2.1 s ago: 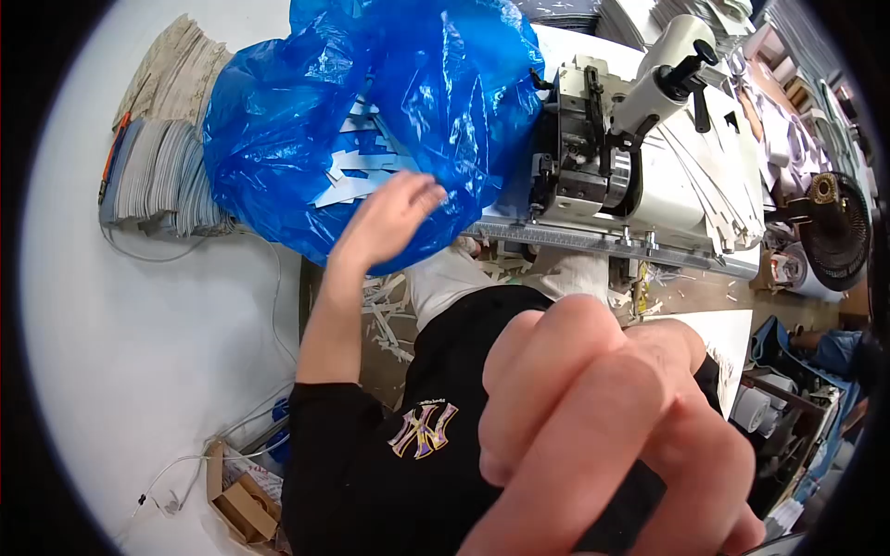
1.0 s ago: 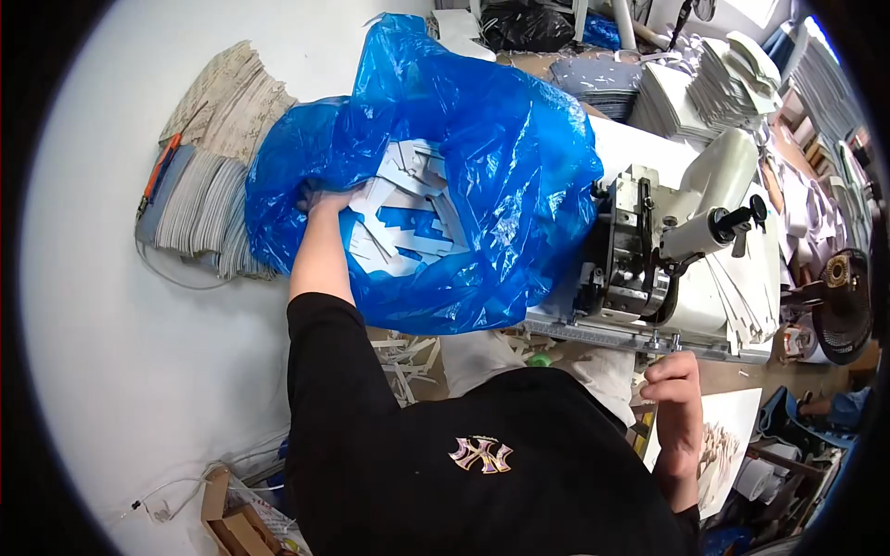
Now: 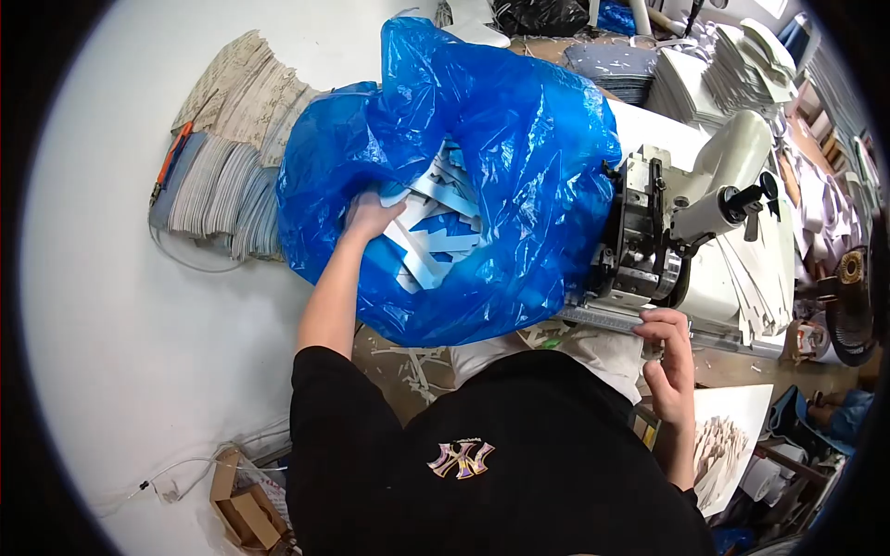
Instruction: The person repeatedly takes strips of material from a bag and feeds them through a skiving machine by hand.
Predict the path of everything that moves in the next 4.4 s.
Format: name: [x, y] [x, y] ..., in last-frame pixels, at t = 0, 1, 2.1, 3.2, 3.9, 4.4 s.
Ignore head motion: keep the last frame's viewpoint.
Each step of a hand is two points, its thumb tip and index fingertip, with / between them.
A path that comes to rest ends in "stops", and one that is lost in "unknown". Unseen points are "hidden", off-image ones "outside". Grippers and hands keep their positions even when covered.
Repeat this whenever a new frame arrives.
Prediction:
blue plastic bag: [452, 188] [447, 132] [446, 156] stops
bunch of white strips: [428, 225] [423, 178] [429, 189] [418, 189] stops
off-white material strip: hidden hidden [409, 175] [414, 204] [544, 206] [592, 237]
left hand: [402, 204]/[375, 185] [399, 178]/[395, 153] [416, 152]/[402, 138] [393, 243]/[390, 233] [576, 229]/[567, 201] [636, 261]/[634, 238]
right hand: [644, 366]/[640, 332] [458, 249]/[469, 209] [550, 358]/[546, 338] [523, 393]/[514, 373] [672, 351]/[678, 330] [685, 282]/[693, 269]

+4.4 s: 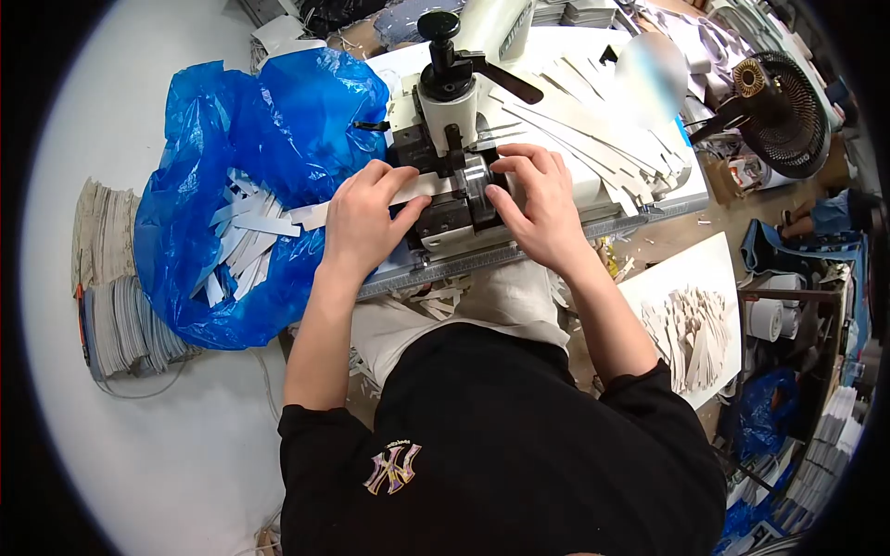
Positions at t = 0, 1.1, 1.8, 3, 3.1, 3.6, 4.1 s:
off-white material strip: [382, 199] [580, 145] [580, 129] hidden hidden hidden hidden
off-white material strip: hidden hidden hidden [422, 190] [445, 183] [565, 149] [591, 131]
left hand: [424, 200]/[411, 178] [414, 193]/[406, 177] [236, 238]/[236, 226] [435, 204]/[425, 178] [437, 201]/[428, 176] [407, 192]/[401, 175] [255, 219]/[248, 208]
right hand: [495, 189]/[499, 170] [649, 151]/[649, 154] [634, 166]/[651, 147] [488, 174]/[495, 155] [496, 170]/[503, 152] [622, 144]/[627, 138] [638, 144]/[667, 129]

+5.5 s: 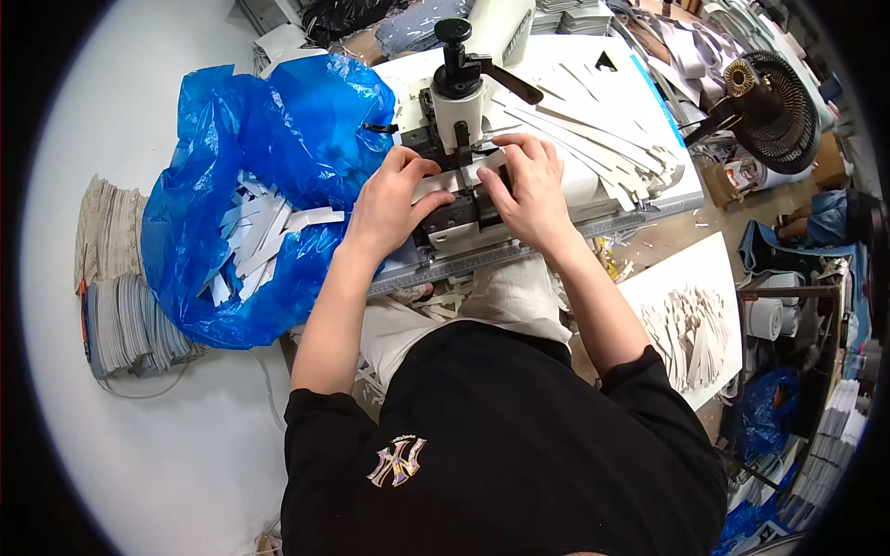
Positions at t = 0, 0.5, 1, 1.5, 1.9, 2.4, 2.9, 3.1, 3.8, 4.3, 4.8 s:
off-white material strip: [442, 182] [634, 149] [606, 126] [476, 179] hidden hidden hidden hidden hidden hidden hidden
off-white material strip: hidden hidden hidden [268, 225] [269, 229] [354, 205] [453, 184] [511, 163] [444, 250] [385, 207] [473, 172]
left hand: [448, 197]/[434, 175] [380, 179]/[370, 170] [268, 211]/[265, 206] [275, 230]/[265, 220] [270, 240]/[261, 231] [372, 209]/[364, 185] [443, 200]/[437, 177] [440, 198]/[431, 179] [420, 218]/[475, 219] [407, 211]/[402, 180] [433, 195]/[426, 167]
right hand: [491, 176]/[498, 157] [653, 129]/[653, 126] [657, 143]/[676, 136] outside outside [512, 181]/[517, 167] [504, 161]/[511, 156] [562, 155]/[566, 159] [460, 339]/[457, 319] [509, 191]/[516, 179] [524, 151]/[530, 146]

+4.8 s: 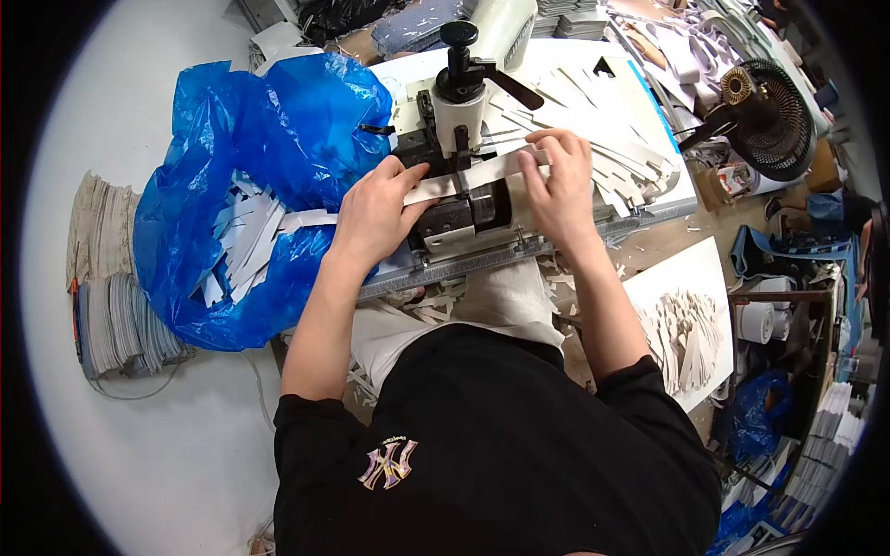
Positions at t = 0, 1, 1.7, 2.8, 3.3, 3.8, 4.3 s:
off-white material strip: [470, 177] [572, 133] hidden hidden hidden hidden hidden
off-white material strip: hidden hidden [383, 201] [572, 129] hidden hidden hidden
left hand: [430, 199]/[424, 170] [266, 225]/[259, 212] [432, 201]/[427, 177] [261, 229]/[255, 220] [269, 226]/[259, 218] [254, 213]/[252, 210] [251, 210]/[247, 207]
right hand: [522, 156]/[528, 151] [599, 156]/[619, 134] [489, 177]/[497, 165] [595, 153]/[606, 132] [525, 178]/[529, 160] stops

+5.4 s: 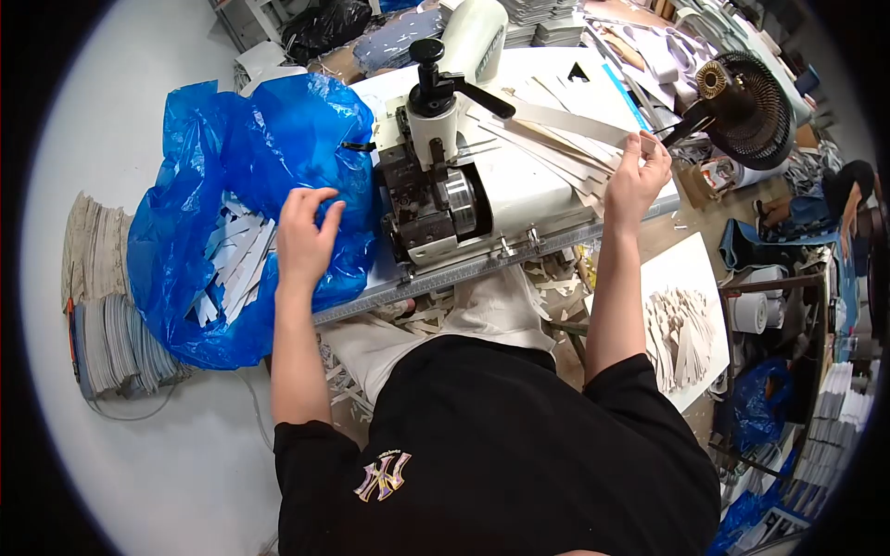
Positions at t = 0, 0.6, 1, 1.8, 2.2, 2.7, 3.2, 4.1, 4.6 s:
off-white material strip: [577, 124] [549, 133] hidden hidden hidden hidden hidden hidden hidden
off-white material strip: hidden [261, 255] [321, 228] [519, 162] [578, 138] [560, 149] [560, 149] hidden hidden
off-white material strip: hidden hidden hidden hidden hidden [238, 229] [374, 215] [554, 146] hidden
off-white material strip: hidden hidden hidden hidden hidden hidden hidden [259, 254] [316, 234]
left hand: [336, 206]/[331, 196] [264, 258]/[254, 246] [319, 230]/[320, 213] [412, 209]/[401, 190] [254, 236]/[248, 227] [248, 225]/[243, 218] [421, 213]/[410, 189] [262, 258]/[256, 247] [330, 234]/[310, 226]
right hand: [623, 136]/[626, 138] [512, 174]/[517, 156] [492, 186]/[494, 172] [561, 151]/[564, 143] [619, 145]/[637, 136] [555, 166]/[571, 148] [469, 187]/[474, 175] [598, 144]/[621, 130] [490, 185]/[495, 165]

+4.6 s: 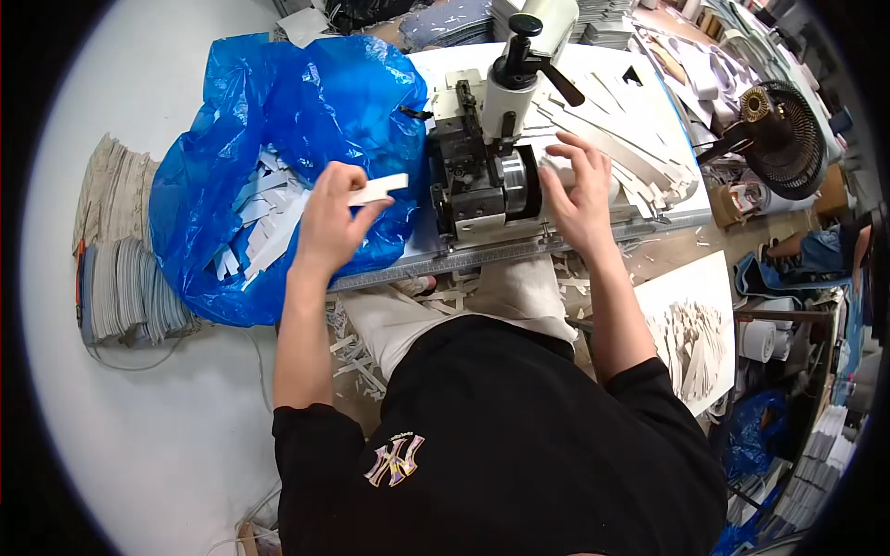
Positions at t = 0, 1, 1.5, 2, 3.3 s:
off-white material strip: [364, 193] [630, 135] [608, 134] hidden hidden
off-white material strip: hidden hidden [280, 219] [391, 195] [609, 136]
left hand: [380, 195]/[360, 184] [379, 164]/[369, 155] [290, 221]/[279, 209] [424, 192]/[413, 177] [295, 225]/[283, 211]
right hand: [548, 169]/[554, 151] [672, 144]/[672, 144] [620, 151]/[637, 135] [528, 171]/[532, 159] [650, 145]/[667, 137]

